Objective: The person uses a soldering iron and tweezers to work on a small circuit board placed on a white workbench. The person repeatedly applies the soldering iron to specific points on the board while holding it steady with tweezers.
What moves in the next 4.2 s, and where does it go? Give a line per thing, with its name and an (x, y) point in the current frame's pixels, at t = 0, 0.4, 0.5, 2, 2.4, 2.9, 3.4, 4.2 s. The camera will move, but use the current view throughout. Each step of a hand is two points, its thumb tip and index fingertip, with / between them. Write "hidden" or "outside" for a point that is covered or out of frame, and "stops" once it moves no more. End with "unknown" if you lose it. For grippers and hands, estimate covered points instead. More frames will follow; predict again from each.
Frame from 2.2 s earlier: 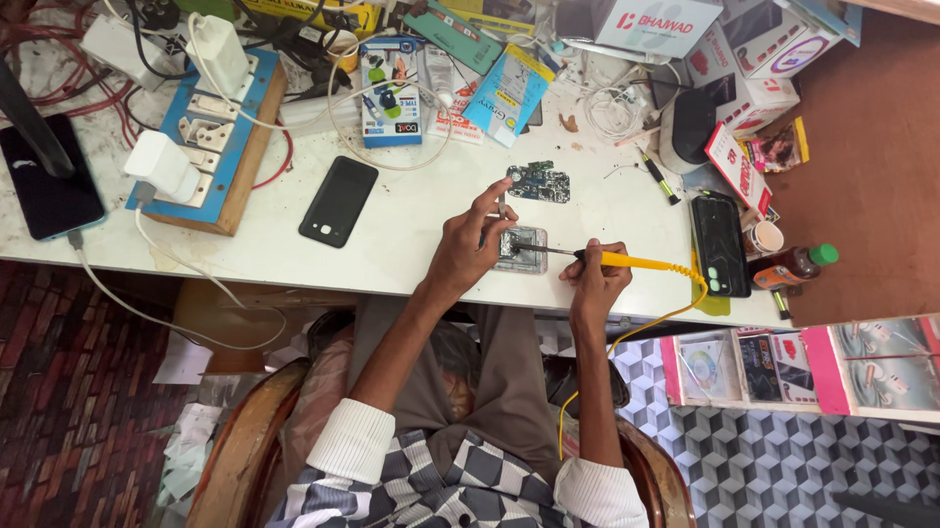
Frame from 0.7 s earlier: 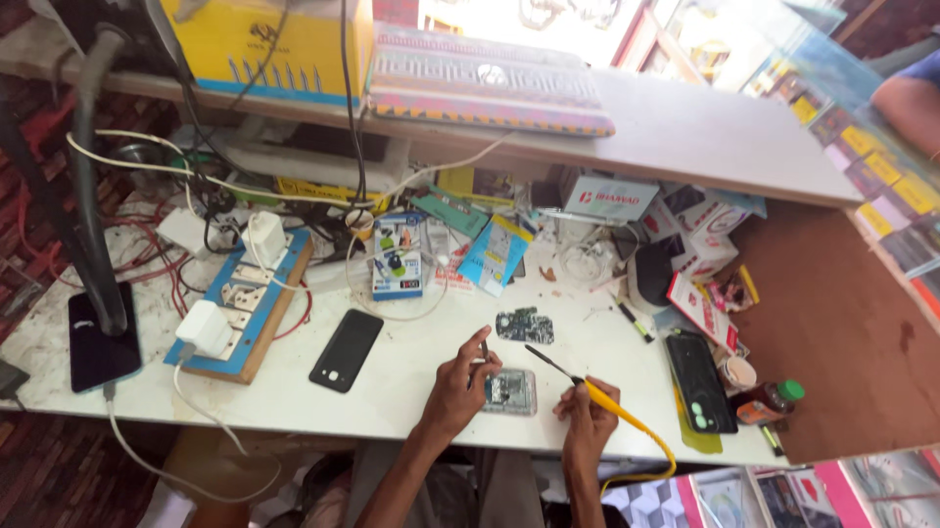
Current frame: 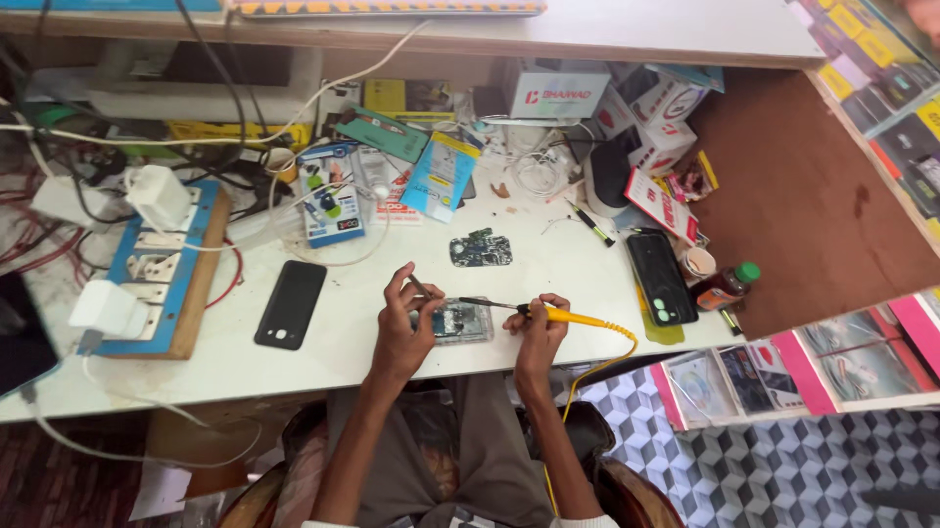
left hand: (434, 302)/(411, 265) (438, 304)/(416, 266) (436, 305)/(415, 268) (420, 290)/(389, 253) stops
right hand: (537, 303)/(541, 301) (537, 303)/(533, 304) (535, 303)/(539, 300) (537, 302)/(531, 303) (521, 309)/(519, 313) stops

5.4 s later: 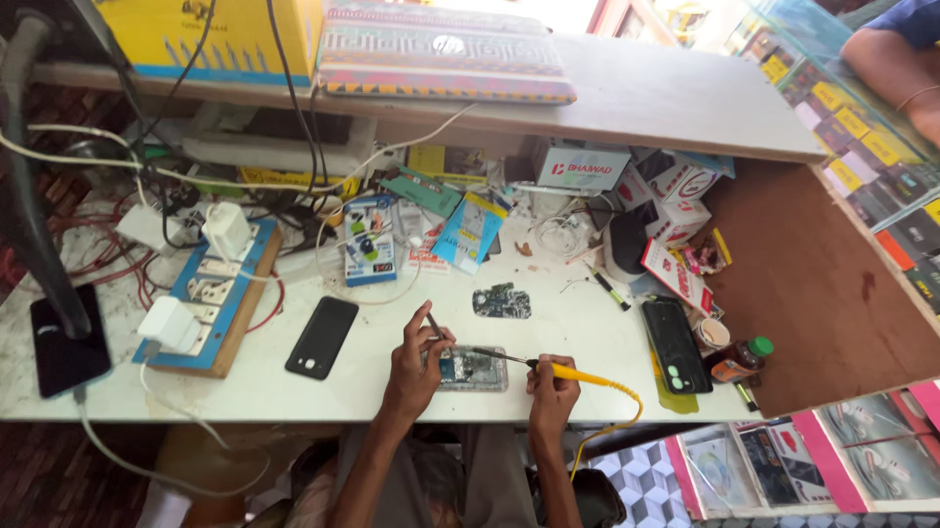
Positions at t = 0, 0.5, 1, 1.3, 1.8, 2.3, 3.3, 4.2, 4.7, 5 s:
right hand: (545, 357)/(542, 363) (563, 348)/(553, 355) (554, 354)/(549, 365) (546, 358)/(546, 366) (542, 364)/(542, 368) (539, 357)/(541, 365) stops

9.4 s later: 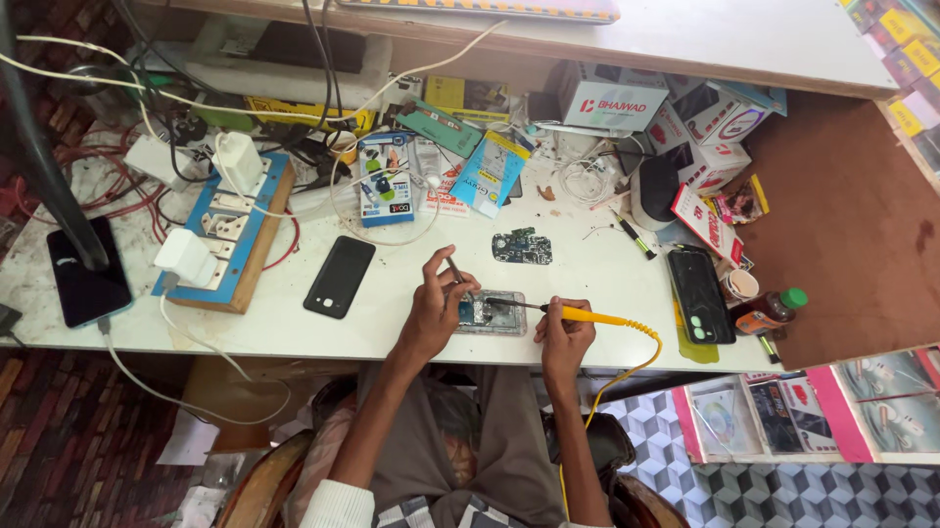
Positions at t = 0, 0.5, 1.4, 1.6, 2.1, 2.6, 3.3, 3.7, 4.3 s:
left hand: (465, 284)/(450, 247) (457, 275)/(429, 239) (457, 278)/(442, 242) (458, 278)/(443, 242) (458, 275)/(443, 239) (460, 273)/(444, 235) (464, 279)/(452, 240) stops

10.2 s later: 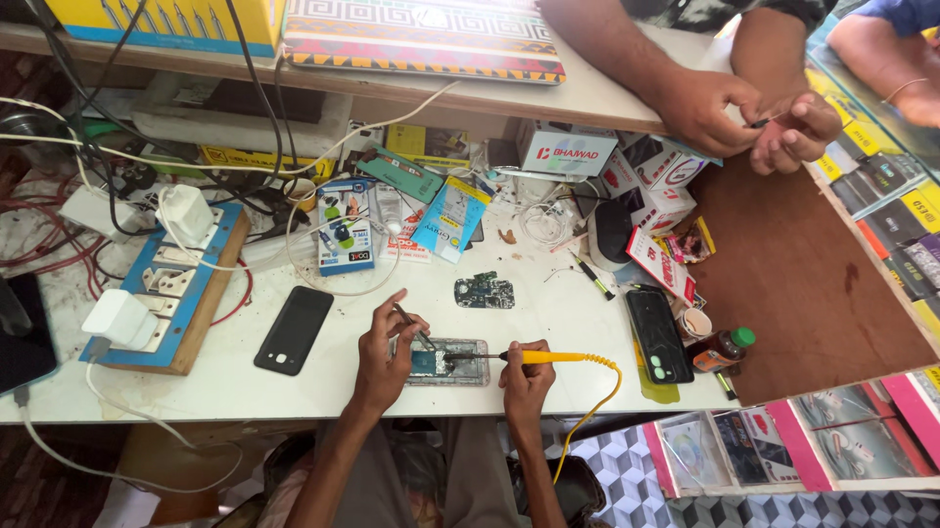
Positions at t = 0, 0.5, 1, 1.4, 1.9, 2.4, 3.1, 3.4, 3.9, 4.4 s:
left hand: (416, 326)/(405, 292) (418, 326)/(421, 326) (418, 329)/(419, 318) (411, 330)/(403, 300) (402, 330)/(391, 311) (411, 335)/(409, 315) (416, 334)/(416, 315) (413, 330)/(411, 312) (420, 333)/(419, 314) (422, 335)/(423, 316)

